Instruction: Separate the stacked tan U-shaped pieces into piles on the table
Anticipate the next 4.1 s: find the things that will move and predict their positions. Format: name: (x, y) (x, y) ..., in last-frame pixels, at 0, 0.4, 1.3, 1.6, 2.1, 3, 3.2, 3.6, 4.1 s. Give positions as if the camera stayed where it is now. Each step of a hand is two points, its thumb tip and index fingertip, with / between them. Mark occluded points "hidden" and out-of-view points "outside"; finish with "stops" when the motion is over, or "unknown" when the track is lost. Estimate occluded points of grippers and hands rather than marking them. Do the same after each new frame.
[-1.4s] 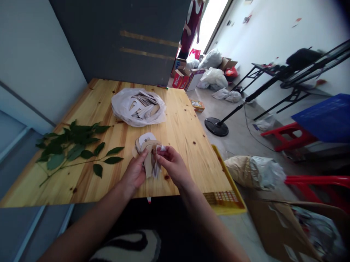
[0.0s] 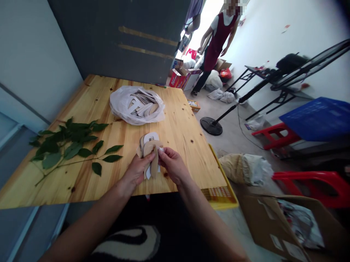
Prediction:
left hand: (158, 153)/(156, 148) (157, 153)/(157, 149) (155, 152)/(155, 150) (155, 152)/(155, 149) (150, 149)/(149, 146) (148, 147)/(149, 150) (148, 147)/(150, 152) (149, 147)/(149, 153) (154, 148)/(150, 156)
right hand: (158, 151)/(158, 154) (156, 151)/(158, 157) (154, 155)/(156, 161) (154, 155)/(157, 160) (156, 152)/(160, 158) (152, 147)/(154, 152) (154, 147)/(155, 152) (154, 144)/(159, 150) (156, 149)/(160, 152)

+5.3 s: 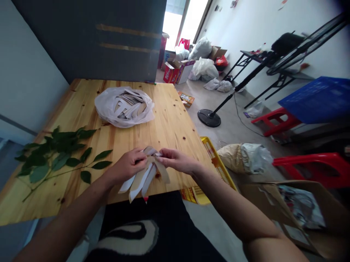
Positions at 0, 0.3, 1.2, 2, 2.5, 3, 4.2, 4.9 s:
stack of tan and white U-shaped pieces: (144, 172) (145, 172) (132, 159) (142, 158) (145, 161) (144, 163) (142, 162) (136, 158)
tan U-shaped piece: (160, 168) (164, 172) (182, 150) (184, 144) (183, 144) (183, 145) (183, 142) (182, 140)
tan U-shaped piece: hidden hidden hidden hidden hidden hidden (144, 164) (164, 148)
left hand: (147, 160)/(143, 168) (151, 160)/(147, 167) (134, 146)/(132, 152) (142, 145)/(141, 150) (145, 148)/(144, 154) (145, 150)/(144, 155) (144, 150)/(143, 155) (137, 144)/(136, 150)
right hand: (156, 160)/(159, 162) (150, 159)/(154, 162) (178, 141)/(181, 142) (179, 135)/(187, 133) (177, 136)/(185, 133) (174, 136)/(183, 134) (147, 150)/(154, 154) (167, 140)/(166, 138)

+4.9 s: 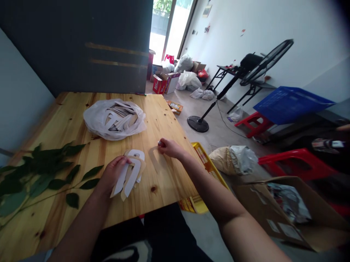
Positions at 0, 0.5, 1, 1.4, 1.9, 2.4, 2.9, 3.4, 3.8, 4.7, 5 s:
stack of tan and white U-shaped pieces: (130, 172) (129, 170) (133, 166) (130, 166) (125, 158) (125, 160) (124, 163) stops
tan U-shaped piece: hidden hidden hidden hidden hidden hidden hidden hidden (131, 172) (180, 149) (177, 149)
left hand: (130, 157)/(130, 164) (129, 157)/(128, 162) (133, 161)/(129, 151) (126, 157)/(131, 152) (120, 151)/(131, 152) (126, 154)/(131, 155) (128, 157)/(132, 154) (133, 158)/(134, 156) (129, 159)/(134, 155) (127, 162)/(129, 157) (127, 162)/(129, 156)
right hand: (161, 149)/(160, 148) (179, 146)/(177, 145) (176, 160)/(173, 154) (137, 160)/(139, 148) (124, 165)/(128, 160) (124, 166)/(130, 165) (126, 167)/(131, 164) (131, 165)/(134, 163) (139, 159)/(140, 157) (180, 143)/(183, 146) (172, 143)/(176, 144)

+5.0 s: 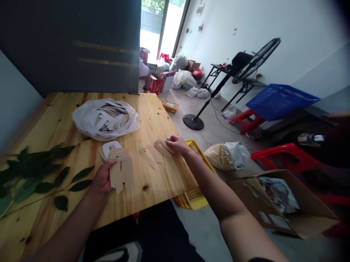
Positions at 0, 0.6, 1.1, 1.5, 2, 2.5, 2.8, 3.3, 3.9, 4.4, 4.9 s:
stack of tan and white U-shaped pieces: (117, 164) (117, 163) (115, 162) (116, 162) (120, 163) (114, 163) (115, 163) (116, 163) (113, 159) (109, 158) (109, 159)
tan U-shaped piece: (168, 148) (161, 149) (165, 151) stops
tan U-shaped piece: hidden (123, 173) (128, 170) (149, 154) (146, 157) hidden hidden hidden hidden hidden hidden
tan U-shaped piece: hidden hidden hidden hidden hidden (131, 162) (132, 162) (134, 157) (151, 155) stops
left hand: (118, 162)/(120, 156) (118, 160)/(122, 155) (117, 158)/(122, 154) (116, 156)/(123, 153) (121, 158)/(124, 153) (116, 155)/(120, 154) (120, 159)/(121, 156) (122, 161)/(121, 158) (117, 161)/(119, 156) (112, 160)/(113, 151) (113, 160)/(113, 152)
right hand: (164, 141)/(168, 143) (160, 146)/(162, 148) (133, 162)/(140, 167) (151, 145)/(158, 150) (140, 151)/(145, 157) (127, 153)/(135, 159) (128, 154)/(134, 158) (139, 150)/(140, 149) (148, 147)/(152, 148) (158, 150)/(156, 151) (152, 165)/(152, 162)

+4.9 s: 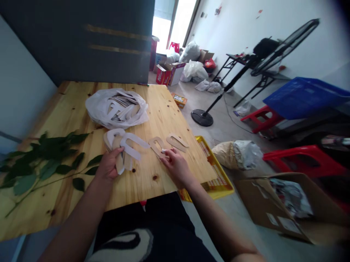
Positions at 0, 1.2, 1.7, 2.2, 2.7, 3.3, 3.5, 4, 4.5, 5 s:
stack of tan and white U-shaped pieces: (121, 148) (127, 149) (129, 150) (129, 149) (129, 149) (126, 149) (126, 149) (127, 151) (127, 150) (130, 152)
tan U-shaped piece: (134, 145) (140, 145) (184, 140) (180, 141) (177, 142) stops
left hand: (126, 149)/(125, 141) (139, 155)/(133, 143) (136, 156)/(134, 145) (135, 155)/(134, 148) (134, 155)/(133, 147) (132, 153)/(130, 143) (133, 151)/(130, 142) (126, 143)/(132, 143) (126, 143)/(130, 143) (130, 145)/(134, 143)
right hand: (163, 157)/(162, 153) (140, 150)/(140, 150) (183, 133)/(185, 135) (177, 134)/(180, 135) (178, 137)/(179, 136) (158, 154)/(156, 152) (151, 152)/(150, 150) (134, 145)/(135, 141) (139, 146)/(138, 149) (140, 138)/(143, 139)

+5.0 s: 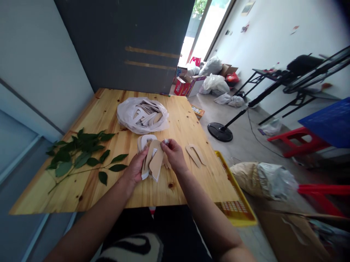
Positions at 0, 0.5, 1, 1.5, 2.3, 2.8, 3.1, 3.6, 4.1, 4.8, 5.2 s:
stack of tan and white U-shaped pieces: (150, 155) (148, 156) (146, 154) (147, 154) (148, 155) (147, 155) (151, 155) (135, 148) (138, 149) (144, 152) (147, 151)
tan U-shaped piece: hidden hidden hidden hidden hidden (155, 159) (157, 163) (171, 153) (170, 154) (172, 151) (172, 151)
left hand: (151, 149)/(154, 148) (151, 150)/(152, 149) (152, 149)/(147, 144) (152, 149)/(147, 144) (151, 149)/(148, 144) (152, 150)/(151, 148) (156, 153)/(153, 149) (138, 146)/(135, 140) (141, 147)/(140, 141) (145, 145)/(148, 144) (151, 151)/(149, 143)
right hand: (161, 144)/(163, 145) (161, 147)/(163, 147) (148, 155)/(153, 158) (150, 152)/(153, 157) (152, 152)/(154, 157) (155, 152)/(156, 152) (156, 149)/(157, 145) (174, 139)/(175, 143) (170, 143)/(172, 146) (152, 149)/(156, 152) (150, 146)/(155, 150)

